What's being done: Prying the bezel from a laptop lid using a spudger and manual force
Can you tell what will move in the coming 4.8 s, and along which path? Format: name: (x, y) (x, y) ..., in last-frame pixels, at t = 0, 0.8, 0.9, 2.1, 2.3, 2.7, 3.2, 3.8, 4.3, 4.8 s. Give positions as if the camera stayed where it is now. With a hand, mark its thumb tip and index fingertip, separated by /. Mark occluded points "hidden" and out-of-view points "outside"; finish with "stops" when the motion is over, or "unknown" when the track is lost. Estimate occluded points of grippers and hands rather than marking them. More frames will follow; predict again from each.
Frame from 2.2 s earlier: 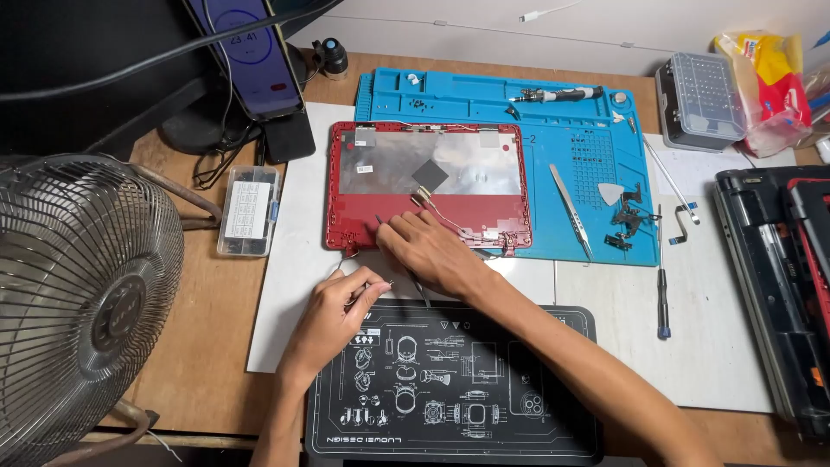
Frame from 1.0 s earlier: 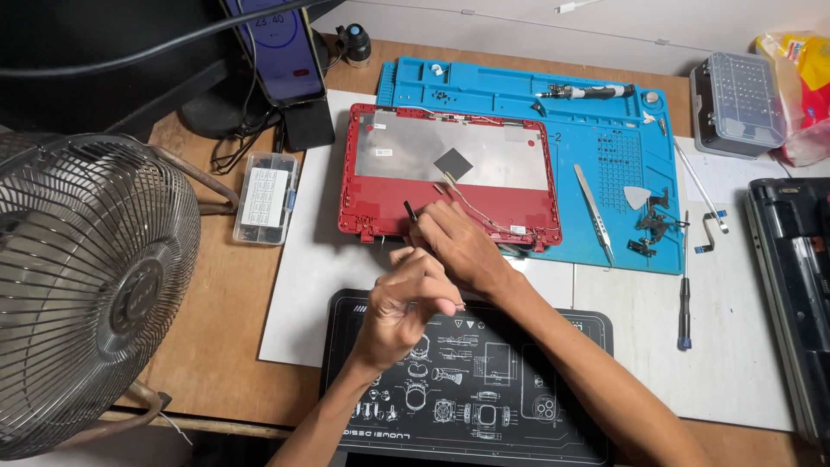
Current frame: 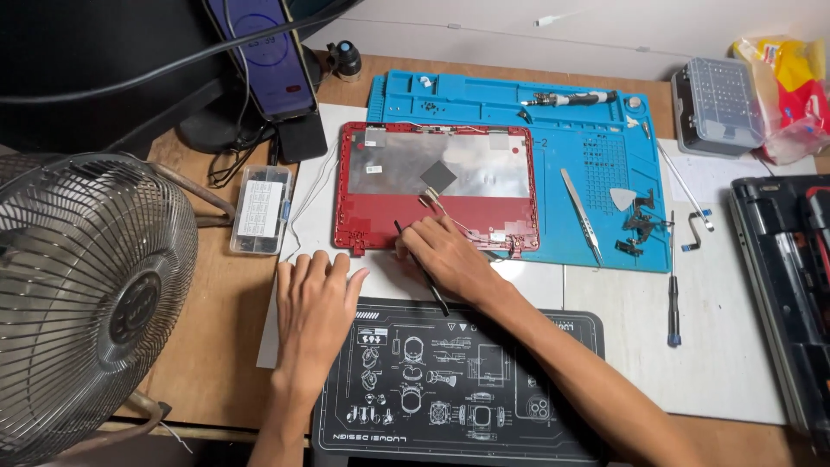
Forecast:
black spudger: (421, 267) (586, 207) (579, 205) (552, 218) (549, 220) (547, 222) (548, 227) (543, 230) (519, 255) (516, 259)
display cable with metal connector: (441, 210) (442, 199) (433, 203) (430, 230) (430, 229) (423, 229) (421, 229) (490, 241) (478, 238) (477, 238)
left hand: (367, 270)/(343, 277) (467, 240)/(486, 233) (469, 237)/(490, 234) (475, 249)/(496, 243) (477, 244)/(481, 244) (485, 232)/(473, 236) (478, 233)/(472, 235) (470, 247)/(475, 249) (460, 240)/(462, 238) (461, 235)/(458, 241)
right hand: (399, 253)/(408, 252) (544, 209)/(533, 203) (538, 212)/(528, 207) (519, 229)/(518, 222) (516, 230)/(515, 224) (515, 233)/(515, 227) (510, 236)/(513, 230) (505, 237)/(506, 233) (505, 250)/(490, 241) (503, 256)/(488, 250)

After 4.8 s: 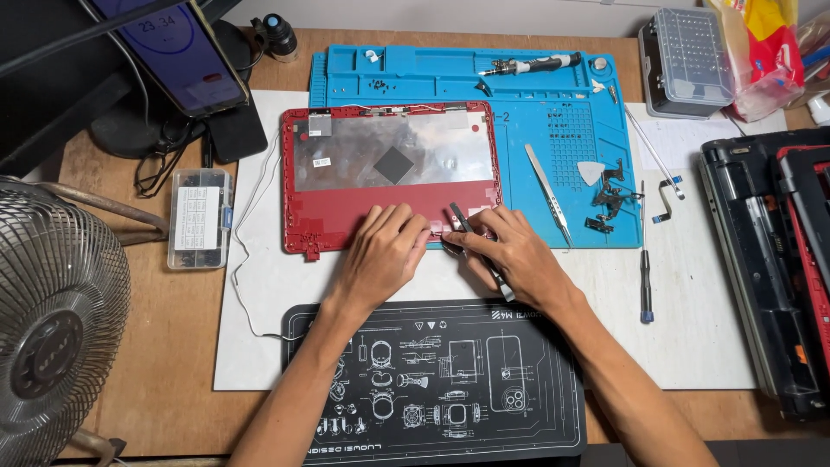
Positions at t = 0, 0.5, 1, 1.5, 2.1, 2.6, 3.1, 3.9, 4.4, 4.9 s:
black spudger: (482, 252) (482, 252) (482, 255) (481, 253) (480, 251) (478, 246) (497, 215) (462, 245) (454, 251) (451, 252)
display cable with metal connector: (436, 237) (435, 237) (437, 240) (437, 240) (434, 238) (425, 238) (417, 236) (409, 239) (405, 242) (397, 245)
left hand: (422, 232)/(419, 238) (419, 239)/(425, 234) (423, 239)/(426, 233) (424, 236)/(420, 239) (423, 234)/(419, 236) (416, 234)/(412, 232) (407, 234)/(412, 233) (391, 243)/(399, 241) (394, 242)/(395, 246) (397, 245)/(395, 252)
right hand: (468, 250)/(453, 244) (469, 251)/(454, 244) (468, 253)/(454, 245) (470, 252)/(454, 244) (467, 248)/(455, 242) (454, 238)/(455, 236) (470, 212)/(469, 211) (432, 248)/(426, 237) stops

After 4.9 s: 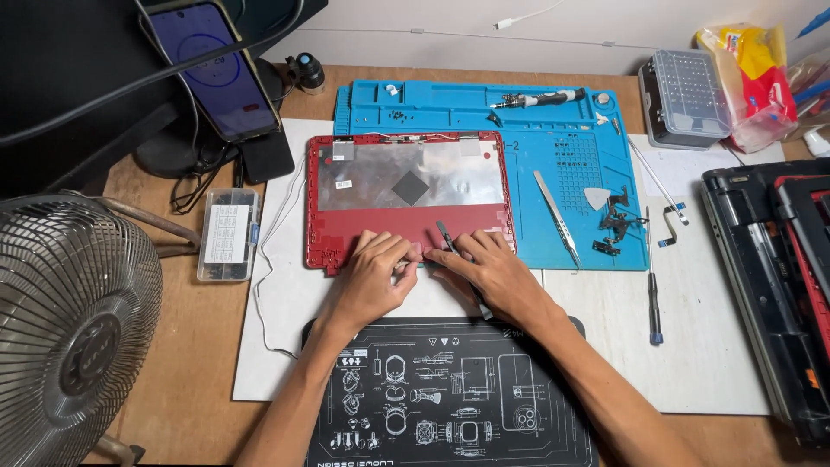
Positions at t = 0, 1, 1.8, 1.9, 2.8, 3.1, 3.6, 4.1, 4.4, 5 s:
black spudger: (464, 270) (465, 269) (465, 268) (465, 268) (465, 268) (465, 270) (468, 270) (466, 270) (464, 271) (448, 275)
left hand: (413, 263)/(411, 269) (384, 248)/(399, 233) (386, 260)/(404, 236) (387, 259)/(405, 237) (384, 247)/(406, 235) (376, 225)/(373, 214) (387, 238)/(386, 227) (386, 251)/(389, 251) (396, 257)/(396, 257) (394, 256)/(389, 258)
right hand: (446, 269)/(435, 257) (446, 271)/(435, 258) (447, 271)/(434, 257) (447, 271)/(434, 258) (446, 272)/(434, 258) (443, 273)/(433, 258) (444, 272)/(437, 259) (441, 271)/(434, 257) (442, 272)/(432, 258) (430, 276)/(417, 258)

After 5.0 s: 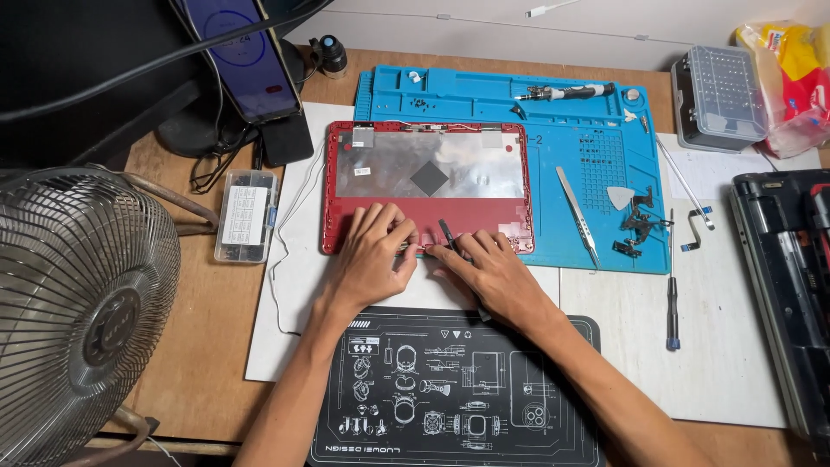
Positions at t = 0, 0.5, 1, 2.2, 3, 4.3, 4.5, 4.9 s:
red laptop lid: (427, 187) (427, 187) (427, 188) (430, 192) (441, 195) (443, 316) (447, 316) (456, 315)
black spudger: (464, 269) (461, 262) (540, 222) (581, 219) (607, 207) (559, 206) (551, 210) (557, 194)
display cable with metal connector: (420, 248) (422, 251) (396, 333) stops
left hand: (411, 246)/(406, 249) (415, 233)/(405, 224) (370, 201)/(347, 199) (331, 212)/(337, 196) (336, 210)/(337, 183) (366, 227)/(394, 210) (372, 225)/(402, 211) (383, 222)/(407, 209)
right hand: (445, 269)/(434, 250) (439, 271)/(431, 255) (515, 210)/(518, 198) (573, 210)/(572, 210) (596, 182)/(600, 185) (565, 210)/(550, 188) (569, 215)/(546, 189) (549, 204)/(537, 191)

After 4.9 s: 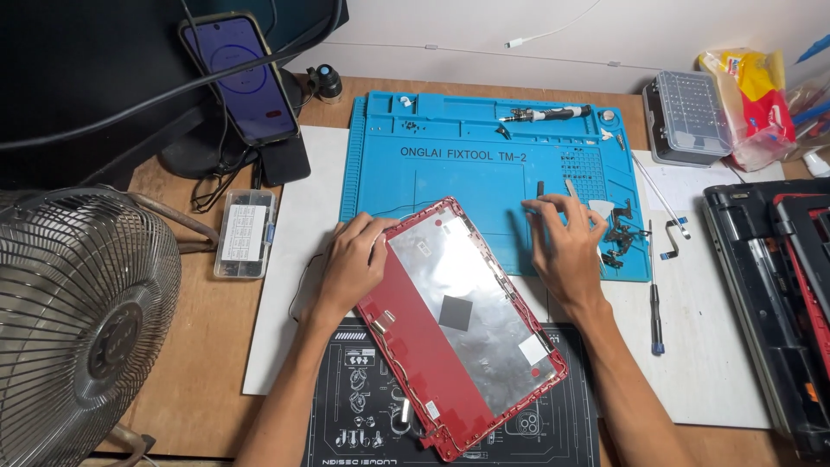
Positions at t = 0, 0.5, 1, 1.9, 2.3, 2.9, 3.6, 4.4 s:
thin white antenna wire: (305, 270) (305, 270) (305, 270) (305, 270) (305, 270) (305, 270) (308, 270) (303, 294)
left hand: (378, 236)/(401, 223) (387, 228)/(409, 218) (395, 217)/(401, 214) (383, 232)/(390, 231) (385, 231)/(386, 227) (387, 221)/(388, 231) (400, 223)/(398, 228) (421, 216)/(409, 220)
right hand: (535, 216)/(523, 204) (502, 230)/(499, 219) (496, 235)/(493, 223) (493, 240)/(490, 225) (490, 241)/(488, 226) (492, 245)/(485, 227) (492, 244)/(486, 227) (500, 238)/(497, 212)

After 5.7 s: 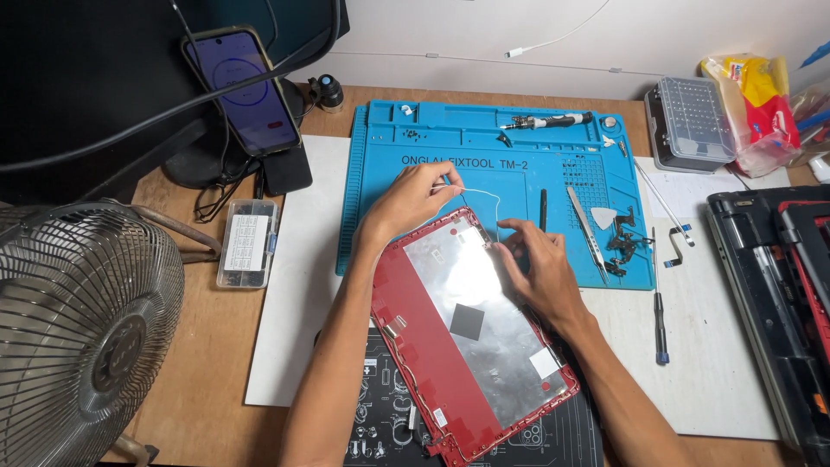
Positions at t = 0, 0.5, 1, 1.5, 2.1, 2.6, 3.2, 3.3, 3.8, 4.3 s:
thin white antenna wire: (456, 188) (453, 198) (468, 197) (470, 193) (444, 196) (438, 191) (401, 174) (398, 167) (378, 202) (417, 214)
left hand: (452, 195)/(459, 200) (452, 205)/(452, 212) (466, 204)/(470, 211) (465, 201)/(481, 195) (444, 196)/(440, 211) (432, 197)/(436, 210) (388, 175)/(391, 181) (385, 170)/(388, 175) (374, 182)/(368, 181) (414, 205)/(396, 206)

